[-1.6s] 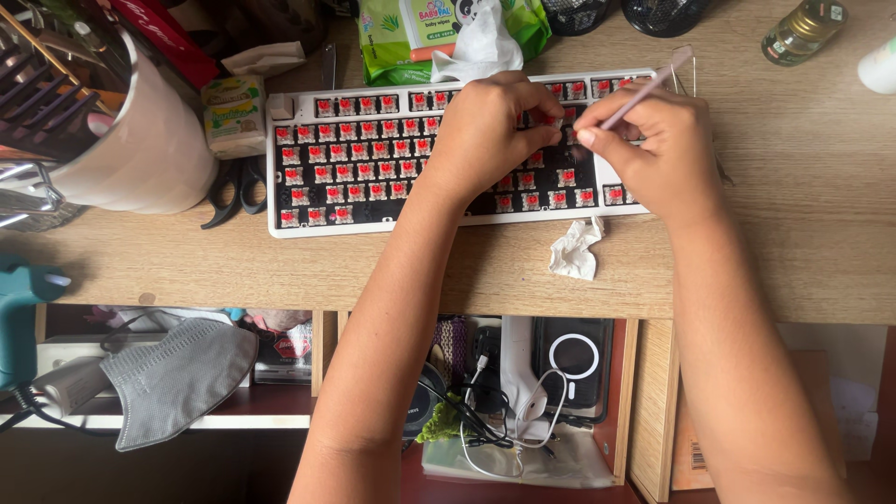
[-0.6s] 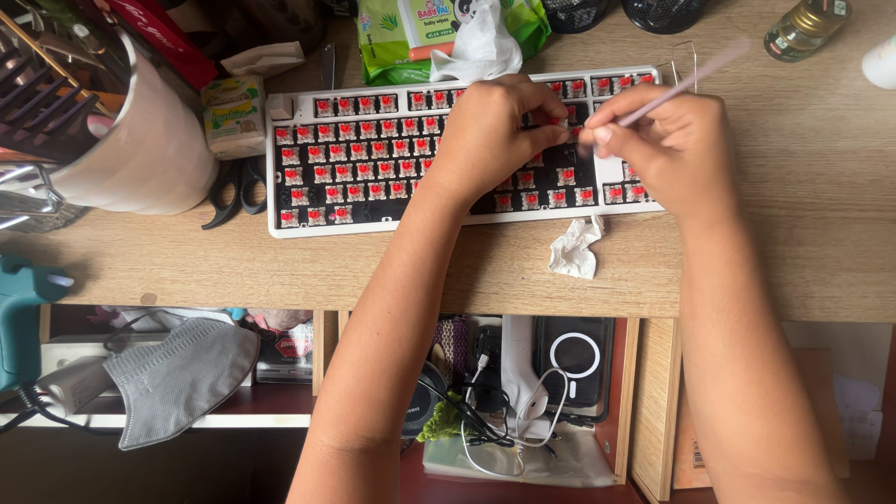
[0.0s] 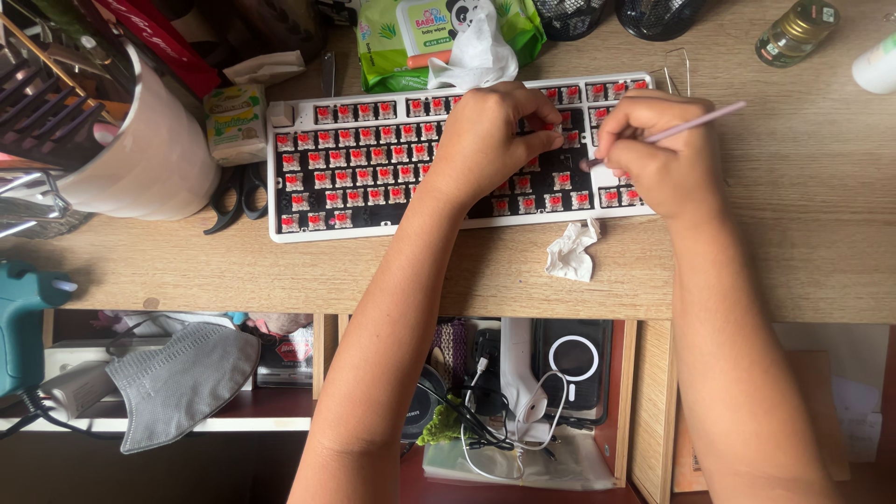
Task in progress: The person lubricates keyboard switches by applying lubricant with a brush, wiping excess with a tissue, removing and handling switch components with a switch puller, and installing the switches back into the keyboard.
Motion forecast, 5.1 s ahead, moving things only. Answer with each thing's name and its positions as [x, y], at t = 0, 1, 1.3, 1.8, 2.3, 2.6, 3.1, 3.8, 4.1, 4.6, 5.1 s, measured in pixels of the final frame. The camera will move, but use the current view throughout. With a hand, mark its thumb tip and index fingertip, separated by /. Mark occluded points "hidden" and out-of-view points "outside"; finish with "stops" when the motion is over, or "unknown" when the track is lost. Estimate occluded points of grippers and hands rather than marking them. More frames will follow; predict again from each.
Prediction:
thin pink brush: [664, 134] [663, 132] [648, 113] [643, 117] [645, 109] [643, 119] [652, 113] [659, 114] [648, 123] [650, 123] [656, 109]
red keyboard switch: [557, 127] [558, 126] [524, 105] [537, 118] [540, 121] [535, 117] [537, 120] [543, 123] [544, 124] [535, 116] [536, 119]
left hand: [556, 141]/[553, 119] [556, 138]/[556, 115] [528, 115]/[525, 91] [538, 130]/[540, 104] [540, 133]/[541, 106] [535, 129]/[538, 103] [539, 131]/[539, 106] [547, 136]/[543, 112] [547, 136]/[543, 111] [539, 127]/[532, 107] [538, 131]/[534, 108]
right hand: [611, 136]/[602, 148] [607, 131]/[601, 144] [590, 122]/[596, 113] [590, 127]/[593, 128] [592, 124]/[597, 124] [590, 128]/[590, 126] [597, 121]/[597, 119] [611, 127]/[608, 130] [605, 144]/[600, 142] [592, 134]/[594, 131] [597, 125]/[599, 125]

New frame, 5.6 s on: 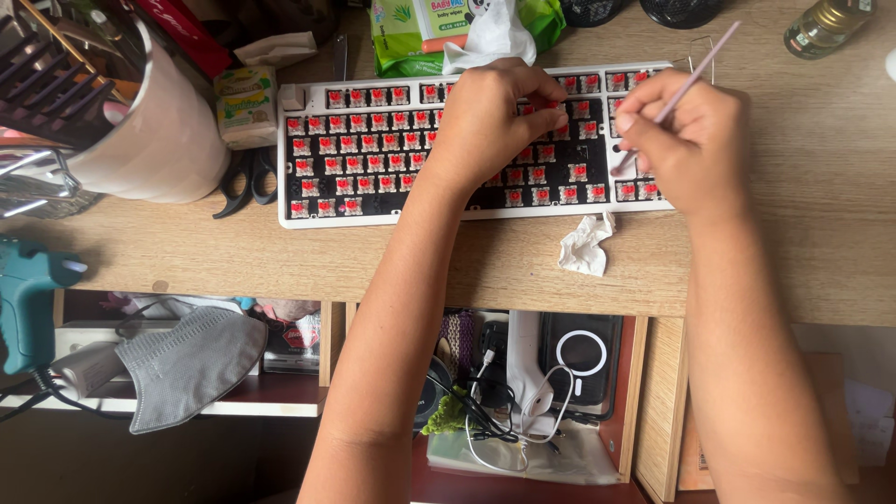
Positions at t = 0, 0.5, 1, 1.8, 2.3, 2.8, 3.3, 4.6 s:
thin pink brush: [678, 97] [668, 98] [673, 103] [708, 71] [714, 72] [710, 70] [706, 74] [696, 159]
red keyboard switch: [560, 106] [561, 108] [563, 112] [598, 120] hidden hidden hidden hidden
left hand: [560, 118]/[556, 95] [562, 119]/[559, 95] [564, 123]/[560, 98] [593, 123]/[595, 111] [583, 157]/[582, 146] [586, 148]/[588, 141] [578, 139]/[603, 116] [552, 106]/[574, 78]
right hand: [625, 112]/[622, 115] [605, 113]/[604, 115] [621, 111]/[615, 116] [648, 79]/[649, 78] [652, 78]/[655, 77] [647, 78]/[649, 79] [639, 84]/[640, 82] [669, 169]/[685, 168]

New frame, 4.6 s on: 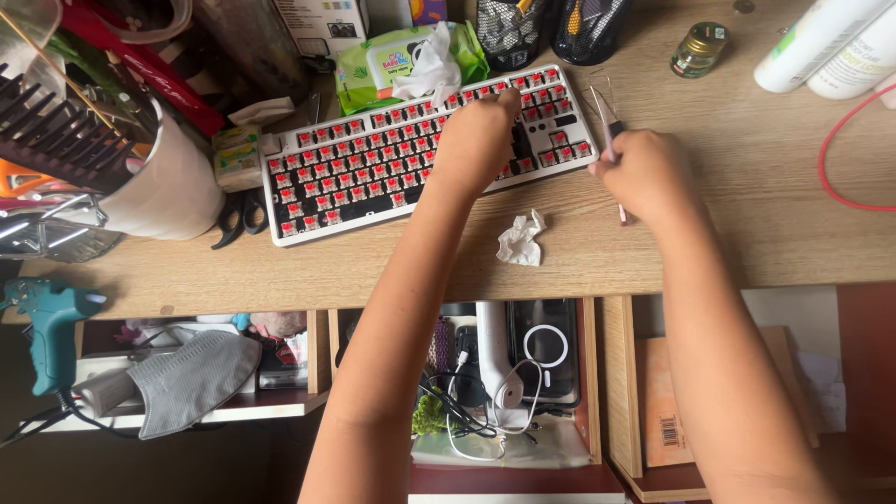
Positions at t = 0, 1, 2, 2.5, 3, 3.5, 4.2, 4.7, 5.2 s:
thin pink brush: [612, 157] [583, 60] [610, 6] outside outside outside outside stops
left hand: [493, 126]/[508, 103] [568, 67]/[546, 78] [592, 64]/[573, 86] [599, 54]/[576, 80] [600, 54]/[588, 75] [597, 53]/[568, 58] [591, 55]/[565, 69] [586, 67]/[574, 87] [595, 63]/[576, 93]
right hand: [592, 167]/[607, 166] [583, 80]/[584, 89] [602, 35]/[596, 50] [612, 26]/[602, 45] [613, 30]/[603, 44] [610, 34]/[601, 49] stops

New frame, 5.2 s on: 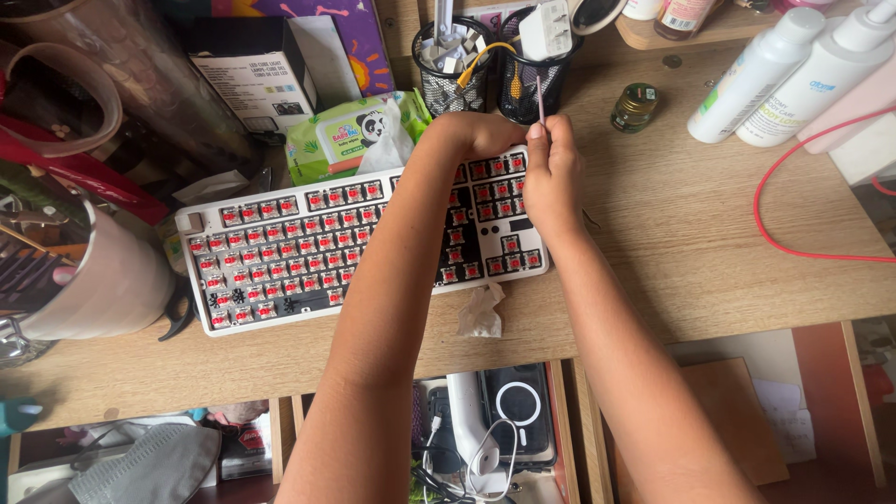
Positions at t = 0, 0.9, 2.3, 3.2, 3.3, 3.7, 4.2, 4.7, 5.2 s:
thin pink brush: [540, 102] [540, 102] [502, 150] [542, 244] stops
white keyboard with red switches: [363, 239] [361, 239] [375, 233] [393, 227] stops
black-handled wire switch puller: hidden hidden hidden [535, 204] [535, 204] [535, 204] [535, 204] [535, 204] [574, 190]
left hand: [535, 134]/[520, 159] [529, 136]/[521, 160] [472, 176]/[463, 160] [268, 232]/[258, 220] [194, 250]/[182, 246] [194, 262]/[181, 270] [202, 262]/[205, 263] [440, 198]/[444, 189] [549, 205]/[552, 201]
right hand: [536, 123]/[533, 133] [535, 126]/[531, 139] [513, 163]/[513, 154] [329, 285]/[323, 260] [273, 321]/[259, 276] [249, 326]/[210, 268] [258, 327]/[223, 272] [497, 188]/[486, 179] [588, 201]/[585, 180]

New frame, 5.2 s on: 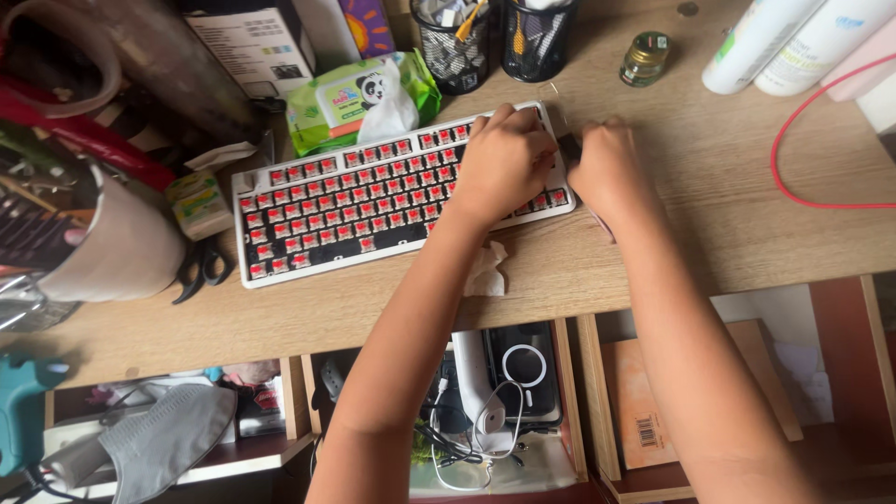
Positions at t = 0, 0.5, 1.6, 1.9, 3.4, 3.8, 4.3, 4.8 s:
black-handled wire switch puller: [570, 147] [540, 128] [504, 191] [498, 195] [497, 195] [489, 191] [493, 203] [499, 138]
left hand: [542, 162]/[546, 157] [463, 180]/[466, 172] [463, 210]/[467, 203] [475, 228]/[470, 206] [483, 224]/[474, 205] [484, 223]/[474, 203] [482, 225]/[474, 205] [489, 199]/[479, 177]
right hand: [585, 160]/[582, 138] [533, 144]/[539, 121] [495, 213]/[496, 197] [486, 216]/[487, 201] [480, 217]/[485, 198] [473, 215]/[482, 199] [477, 221]/[484, 202] [477, 162]/[489, 147]

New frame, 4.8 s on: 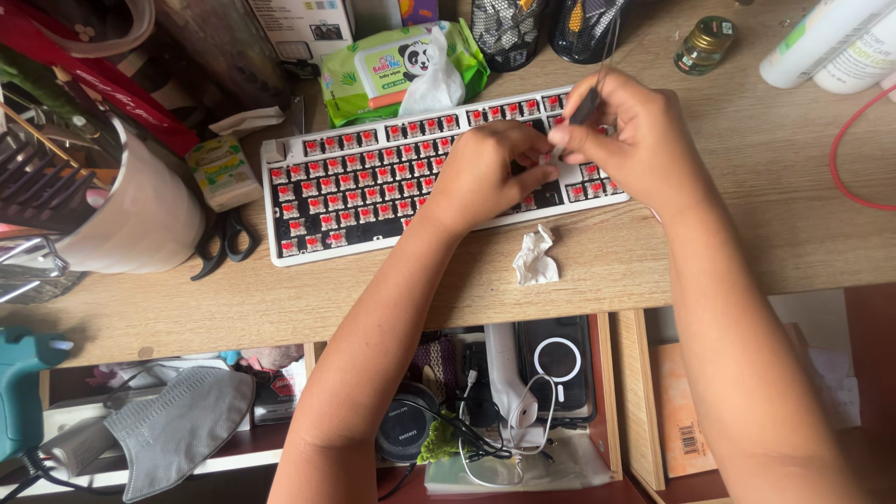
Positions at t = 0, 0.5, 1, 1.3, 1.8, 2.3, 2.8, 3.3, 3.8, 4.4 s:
thin pink brush: hidden [659, 212] [663, 172] [684, 138] [815, 28] [813, 39] [797, 30] [793, 43] [820, 38] [732, 76]
black-handled wire switch puller: [585, 106] [658, 110] [682, 131] stops
red keyboard switch: [549, 158] [562, 133] [671, 116] [681, 76] [678, 88] [669, 87] [681, 82] [681, 80] [687, 89] [598, 90]
left hand: [557, 176]/[547, 152] [571, 142]/[566, 131] [671, 103]/[678, 100] [672, 84]/[683, 66] [660, 85]/[676, 77] [654, 85]/[665, 80] [663, 87]/[675, 77] [662, 77]/[675, 70] [665, 81]/[682, 78] [594, 85]/[594, 76]
right hand: [554, 133]/[568, 117] [632, 112]/[650, 124] [673, 185]/[673, 167] [673, 163]/[686, 153] [720, 60]/[743, 44] [717, 63]/[745, 54] [716, 47]/[742, 44] [726, 46]/[748, 50] [726, 63]/[748, 59] [646, 109]/[655, 103]

